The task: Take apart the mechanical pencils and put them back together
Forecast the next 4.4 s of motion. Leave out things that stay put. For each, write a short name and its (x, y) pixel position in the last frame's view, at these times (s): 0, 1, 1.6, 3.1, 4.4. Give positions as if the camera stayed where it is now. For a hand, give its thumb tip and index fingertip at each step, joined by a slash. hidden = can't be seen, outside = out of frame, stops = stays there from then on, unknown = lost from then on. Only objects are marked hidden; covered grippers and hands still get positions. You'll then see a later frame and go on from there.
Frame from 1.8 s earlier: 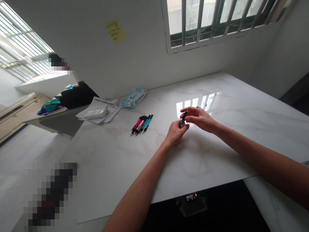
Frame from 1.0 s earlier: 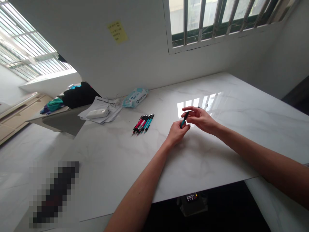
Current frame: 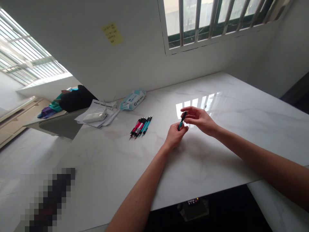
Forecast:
teal mechanical pencil barrel: (181, 125) (170, 125) (171, 128) (172, 124) (166, 123)
black pencil grip section: (184, 116) (213, 100) (207, 106) stops
thin pencil inner tube: hidden (169, 113) (170, 115) (189, 106) (214, 112)
left hand: (189, 127)/(181, 131) (181, 124)/(173, 130) (181, 124)/(174, 131) (179, 121)/(179, 123) (175, 119)/(174, 121)
right hand: (184, 121)/(181, 111) (209, 104)/(207, 96) (207, 109)/(206, 107) (188, 109)/(185, 110) (213, 108)/(211, 109)

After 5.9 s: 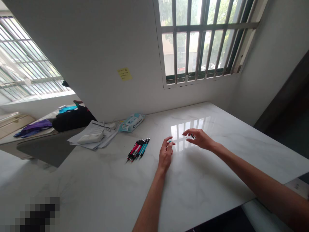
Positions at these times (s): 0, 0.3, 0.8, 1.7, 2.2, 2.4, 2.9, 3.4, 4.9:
teal mechanical pencil barrel: (168, 145) (167, 146) (168, 150) (176, 141) (191, 127) (209, 127) (207, 135) (206, 135) (204, 136)
left hand: (172, 142)/(173, 138) (169, 142)/(173, 140) (169, 142)/(168, 142) (175, 144)/(173, 142) (174, 144)/(172, 143) (174, 144)/(172, 143) (175, 145)/(173, 144) (178, 147)/(177, 146) (178, 149)/(178, 148)
right hand: (188, 140)/(183, 137) (198, 133)/(194, 131) (194, 134)/(190, 133) (176, 139)/(177, 135) (190, 128)/(192, 127) (209, 128)/(208, 126) (206, 131)/(206, 132) (205, 132)/(204, 133) (202, 134)/(200, 132)

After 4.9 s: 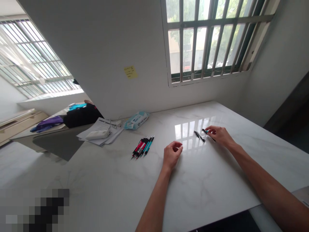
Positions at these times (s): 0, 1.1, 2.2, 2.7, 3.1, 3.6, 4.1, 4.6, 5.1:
teal mechanical pencil barrel: (149, 146) (150, 143) (170, 146) (171, 147) (170, 147) (172, 145) (172, 146) (168, 146) (169, 145)
small pencil cone tip: hidden hidden hidden hidden hidden (177, 141) (177, 141) (182, 139) (184, 139)
left hand: (182, 147)/(182, 146) (151, 144)/(151, 142) (174, 145)/(176, 143) (174, 144)/(176, 146) (176, 144)/(176, 146) (173, 142)/(174, 150) (173, 141)/(174, 149) (169, 139)/(172, 146) (170, 139)/(172, 146)
right hand: (208, 133)/(205, 131) (181, 132)/(177, 133) (176, 139)/(182, 145) (176, 141)/(178, 145) (176, 140)/(182, 145) (176, 142)/(177, 142) (177, 141)/(177, 139) (184, 139)/(182, 139) (186, 139)/(184, 141)

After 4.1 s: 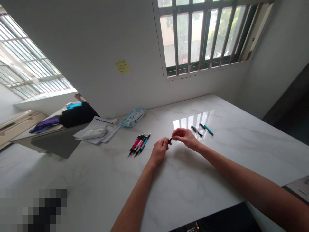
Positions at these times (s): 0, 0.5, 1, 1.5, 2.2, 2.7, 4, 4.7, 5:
black pencil grip section: (170, 139) (167, 138) (167, 137) (167, 133) (174, 138) (173, 136) (175, 135) (176, 134) (177, 128)
small pencil cone tip: (173, 137) (179, 135) (181, 135) (182, 133) hidden hidden hidden hidden hidden
left hand: (169, 138)/(170, 145) (165, 136)/(168, 143) (166, 136)/(168, 143) (167, 138)/(169, 133) (174, 141)/(175, 147) (173, 140)/(173, 146) (174, 140)/(174, 145) stops
right hand: (172, 137)/(173, 136) (181, 135)/(179, 135) (183, 135)/(181, 136) (184, 133)/(182, 134) (171, 136)/(181, 140) (174, 137)/(171, 125) (174, 140)/(170, 131) (174, 139)/(172, 129) (177, 133)/(176, 122)

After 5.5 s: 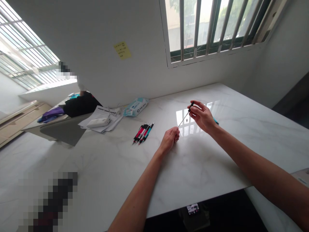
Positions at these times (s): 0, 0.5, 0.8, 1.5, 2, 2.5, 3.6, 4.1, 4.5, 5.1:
teal mechanical pencil barrel: hidden hidden hidden (171, 135) (171, 132) (171, 132) (172, 133) (176, 132) (175, 133) (166, 130)
black pencil grip section: (191, 106) (179, 120) (185, 111) (184, 115) (187, 109) (191, 116) (189, 121) hidden hidden hidden
thin pencil inner tube: (183, 119) (178, 127) (180, 121) (173, 119) (172, 120) (172, 119) (174, 120) (178, 119) (183, 117) (179, 126)
left hand: (179, 127)/(178, 135) (180, 128)/(182, 132) (180, 129)/(181, 133) (175, 129)/(176, 130) (173, 126)/(175, 132) (174, 125)/(176, 132) (175, 125)/(177, 132) (178, 125)/(181, 133) (182, 129)/(183, 134) (176, 125)/(176, 124)
right hand: (190, 108)/(190, 102) (180, 125)/(179, 121) (185, 114)/(183, 111) (185, 118)/(181, 112) (188, 113)/(184, 109) (191, 118)/(188, 118) (190, 125)/(183, 117) (181, 124)/(178, 122) (182, 118)/(180, 120) (178, 127)/(177, 130)

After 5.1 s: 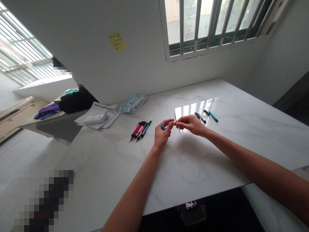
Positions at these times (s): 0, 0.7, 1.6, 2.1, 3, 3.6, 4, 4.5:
teal mechanical pencil barrel: (164, 128) (157, 128) (176, 126) (181, 118) (174, 122) (175, 120) (183, 115) (184, 114)
thin pencil inner tube: (177, 124) (176, 131) (193, 123) (193, 123) hidden hidden (194, 125) (194, 125)
left hand: (174, 122)/(174, 121) (166, 119)/(163, 121) (179, 129)/(181, 129) (186, 117)/(187, 118) (175, 119)/(177, 117) (171, 116)/(169, 116) (179, 121)/(178, 121) (182, 123)/(179, 122)
right hand: (176, 125)/(175, 127) (175, 133)/(173, 129) (194, 121)/(192, 120) (194, 120)/(190, 120) (177, 124)/(178, 123) (179, 123)/(177, 122) (184, 112)/(184, 106) (187, 109)/(187, 106)

